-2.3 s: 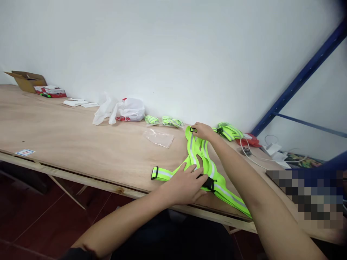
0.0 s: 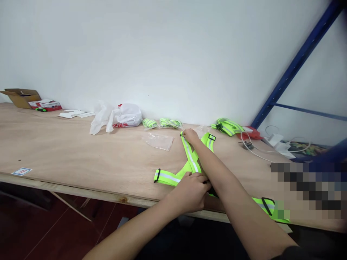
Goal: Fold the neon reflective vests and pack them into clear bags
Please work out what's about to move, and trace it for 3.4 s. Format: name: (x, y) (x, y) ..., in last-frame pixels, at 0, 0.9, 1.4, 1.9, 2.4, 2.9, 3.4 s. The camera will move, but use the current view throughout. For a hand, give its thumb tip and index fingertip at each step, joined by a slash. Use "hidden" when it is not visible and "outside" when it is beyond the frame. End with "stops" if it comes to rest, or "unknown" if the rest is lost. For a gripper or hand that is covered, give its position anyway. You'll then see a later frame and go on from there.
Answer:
neon reflective strap vest with black buckle: (196, 168) (210, 171) (212, 171) (210, 170) (209, 167) stops
left hand: (207, 194)/(210, 191) (218, 192)/(208, 173) (211, 162)/(202, 148) (207, 157)/(197, 144) (232, 198)/(225, 172) (226, 197)/(222, 173) (226, 197)/(223, 174)
right hand: (183, 138)/(184, 135) (228, 176)/(222, 163) (233, 189)/(227, 171) (222, 192)/(218, 171) (223, 192)/(218, 172) (225, 197)/(219, 176) (222, 196)/(218, 176)

